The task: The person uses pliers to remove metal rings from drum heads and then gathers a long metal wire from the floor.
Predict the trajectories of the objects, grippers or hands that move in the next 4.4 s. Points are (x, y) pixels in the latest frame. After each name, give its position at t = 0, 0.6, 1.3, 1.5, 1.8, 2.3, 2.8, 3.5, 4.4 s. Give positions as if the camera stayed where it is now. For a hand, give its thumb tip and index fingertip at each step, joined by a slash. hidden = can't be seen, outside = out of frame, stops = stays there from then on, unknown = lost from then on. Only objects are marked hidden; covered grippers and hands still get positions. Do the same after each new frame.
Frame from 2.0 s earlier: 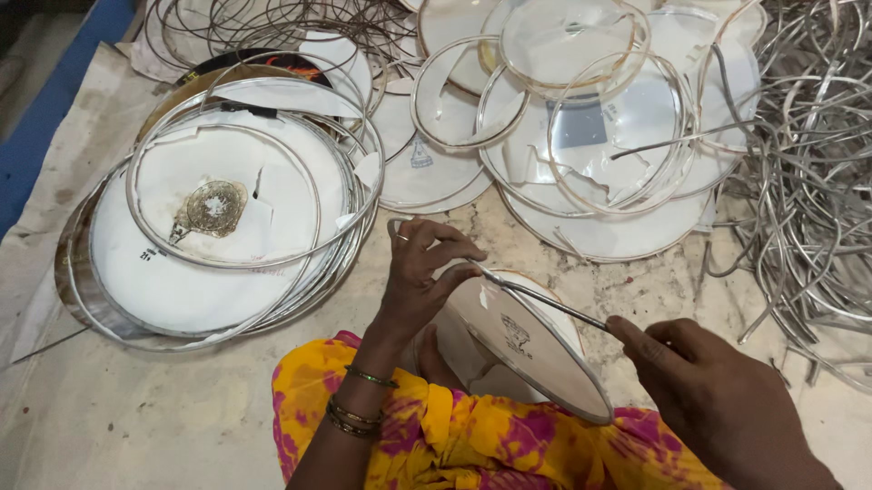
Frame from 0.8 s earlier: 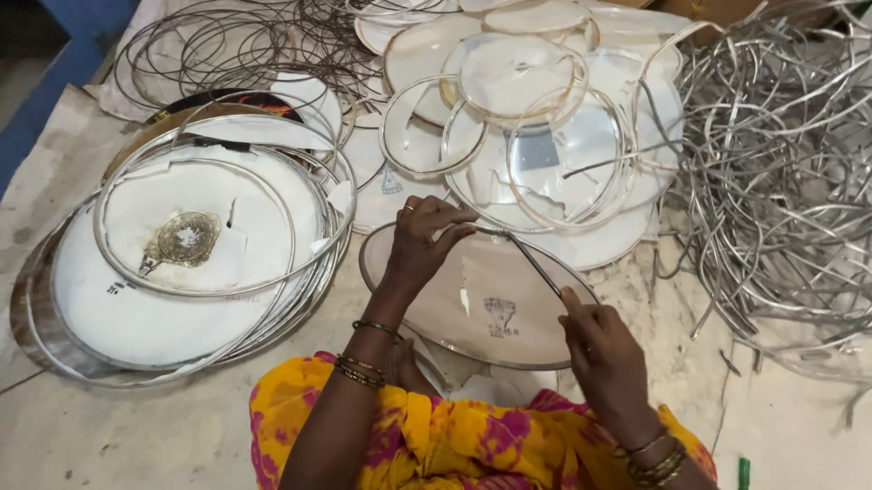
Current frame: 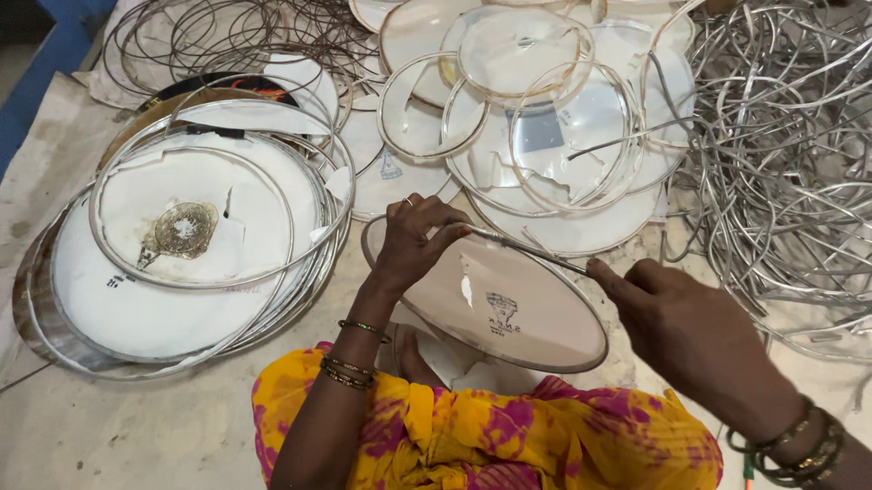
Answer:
translucent drum head with logo and metal rim: (490, 295) (481, 286) (472, 281) (472, 278) (475, 274) (479, 277) (490, 292) (480, 295) (485, 299)
red-handled screwdriver: (572, 267) (561, 259) (541, 263) (533, 266) (520, 258) (520, 249) (581, 267) (525, 258) (533, 255)
left hand: (469, 232)/(465, 228) (467, 226)/(463, 223) (459, 216)/(453, 213) (458, 211)/(453, 208) (455, 208)/(454, 206) (452, 203)/(455, 199) (441, 218)/(444, 215) (415, 216)/(416, 220) (429, 224)/(429, 224)
right hand: (619, 313)/(589, 265) (615, 301)/(578, 251) (561, 293)/(555, 267) (544, 295)/(540, 262) (527, 283)/(524, 255) (524, 274)/(522, 240) (610, 299)/(597, 267) (554, 288)/(536, 260) (574, 288)/(539, 257)

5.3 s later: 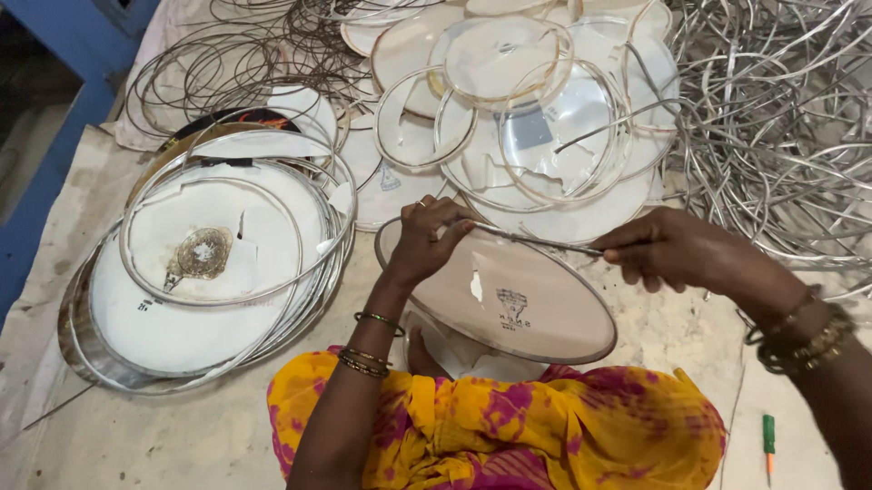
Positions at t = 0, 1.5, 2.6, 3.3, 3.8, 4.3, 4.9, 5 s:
translucent drum head with logo and metal rim: (499, 291) (490, 305) (485, 276) (472, 273) (470, 280) (485, 299) stops
red-handled screwdriver: (578, 248) (538, 289) (529, 228) (481, 256) (483, 311) (558, 292) (525, 266) (524, 265)
left hand: (474, 224)/(472, 225) (433, 229)/(439, 224) (440, 212)/(444, 209) (419, 204)/(421, 202) (405, 212)/(408, 209) (412, 222)/(416, 227) stops
right hand: (614, 257)/(604, 254) (523, 279)/(509, 280) (560, 246)/(541, 229) (489, 262)/(475, 263) (503, 344)/(492, 329) (608, 340)/(586, 298) (556, 297)/(540, 266) (554, 294)/(538, 267)

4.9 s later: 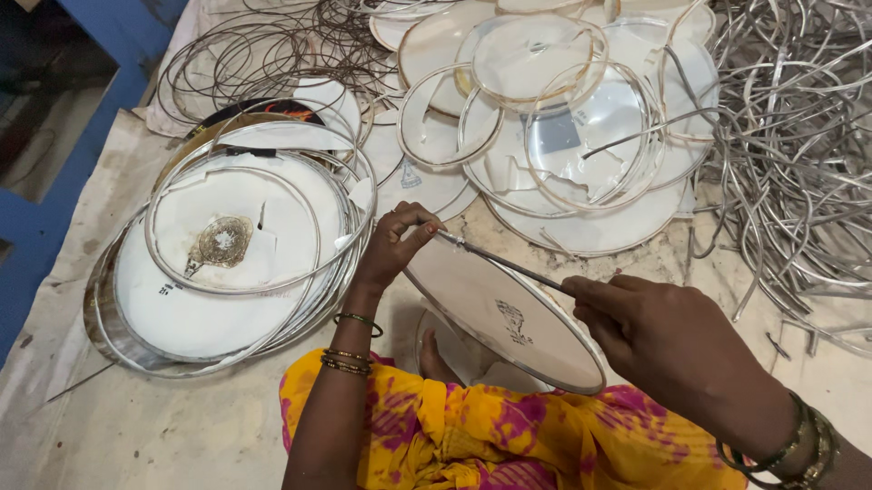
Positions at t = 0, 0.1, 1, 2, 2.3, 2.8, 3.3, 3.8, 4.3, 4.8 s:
translucent drum head with logo and metal rim: (503, 312) (503, 312) (499, 302) (503, 292) (503, 300) (497, 305) (504, 318) (499, 293) (489, 283) (496, 286)
red-handled screwdriver: (548, 282) (547, 280) (544, 260) (568, 270) (574, 263) (562, 265) (554, 274) (538, 249) (516, 270) (477, 284)
left hand: (439, 229)/(439, 232) (440, 229)/(440, 233) (442, 224)/(444, 228) (455, 210)/(458, 211) (459, 220)/(460, 222) (446, 228)/(448, 228) (443, 239)/(445, 240) (434, 216)/(437, 220) (426, 203)/(430, 207) (420, 207)/(424, 208)
right hand: (579, 316)/(563, 283) (577, 313)/(561, 283) (571, 294)/(554, 263) (587, 302)/(575, 276) (607, 286)/(598, 269) (601, 281)/(586, 270) (587, 281)/(569, 276) (558, 263)/(552, 252) (532, 282)/(523, 268) (488, 302)/(481, 288)

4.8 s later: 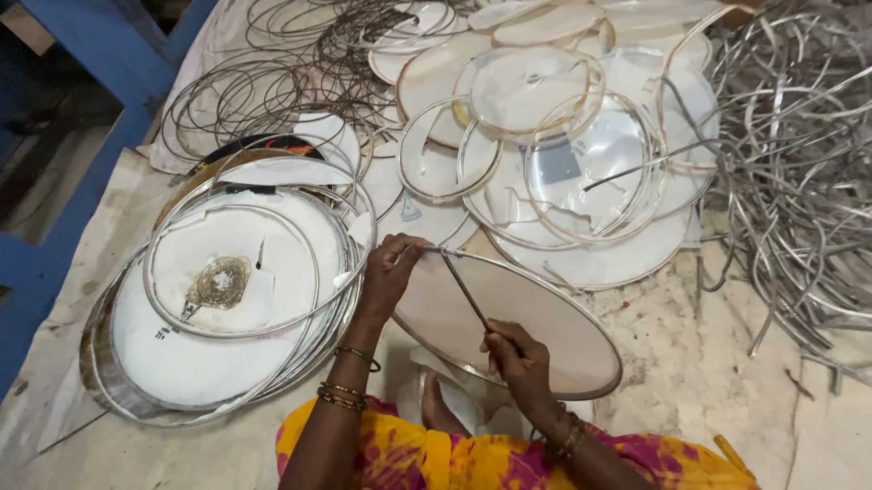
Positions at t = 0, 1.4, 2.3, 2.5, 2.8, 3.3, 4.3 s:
translucent drum head with logo and metal rim: (501, 323) (506, 357) (506, 323) (505, 323) (490, 302) (497, 302) (543, 269)
red-handled screwdriver: (482, 318) (528, 289) (539, 273) (541, 270) (532, 268) (502, 287) (493, 318)
left hand: (420, 242)/(425, 243) (438, 276)/(438, 275) (446, 247)/(444, 246) (447, 244)/(444, 245) (440, 232)/(441, 232) (436, 236)/(435, 238) (404, 333)/(420, 313)
right hand: (493, 338)/(487, 323) (539, 287)/(556, 309) (541, 274)/(563, 272) (545, 274)/(574, 268) (534, 278)/(558, 282) (506, 287)/(508, 304) (508, 332)/(508, 329)

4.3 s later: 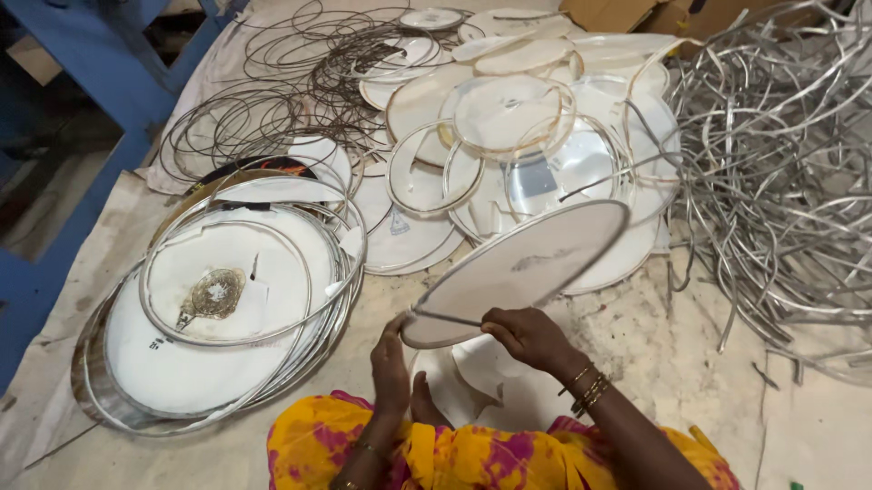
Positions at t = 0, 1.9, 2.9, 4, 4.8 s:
translucent drum head with logo and metal rim: (518, 272) (413, 261) (442, 257) stops
red-handled screwdriver: (474, 323) (624, 374) stops
red-handled combination pliers: hidden outside outside (491, 385) (484, 378)
left hand: (390, 331)/(406, 315) (381, 296)/(368, 297) (425, 263)/(419, 251) (422, 239)/(406, 231) (419, 239)/(397, 231)
right hand: (486, 328)/(487, 327) outside (841, 475)/(805, 437) (513, 397)/(496, 402) (508, 393)/(491, 399)

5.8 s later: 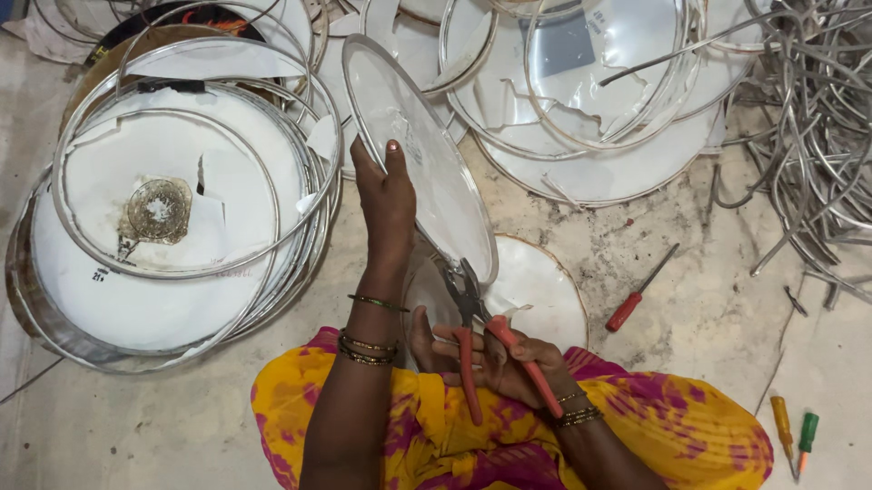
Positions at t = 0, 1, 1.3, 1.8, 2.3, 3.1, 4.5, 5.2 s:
translucent drum head with logo and metal rim: (421, 161) (476, 141) (459, 125) (437, 149) (466, 145) (425, 137) (452, 109) (475, 132)
red-handled combination pliers: (484, 331) (510, 354) (504, 358) (497, 348) (505, 353) (507, 374) (539, 363) (509, 374)
left hand: (394, 142)/(362, 125) (481, 139)/(451, 100) (427, 84)/(403, 55) (449, 184)/(403, 155) (460, 148)/(426, 113) (449, 207)/(425, 184) (484, 195)/(460, 177) (468, 202)/(456, 179)
right hand: (515, 347)/(499, 358) (504, 353)/(477, 337) (496, 364)/(472, 347) (490, 356)/(462, 322) (494, 341)/(470, 339) (498, 381)/(462, 349) (531, 357)/(499, 341) (506, 395)/(462, 355)

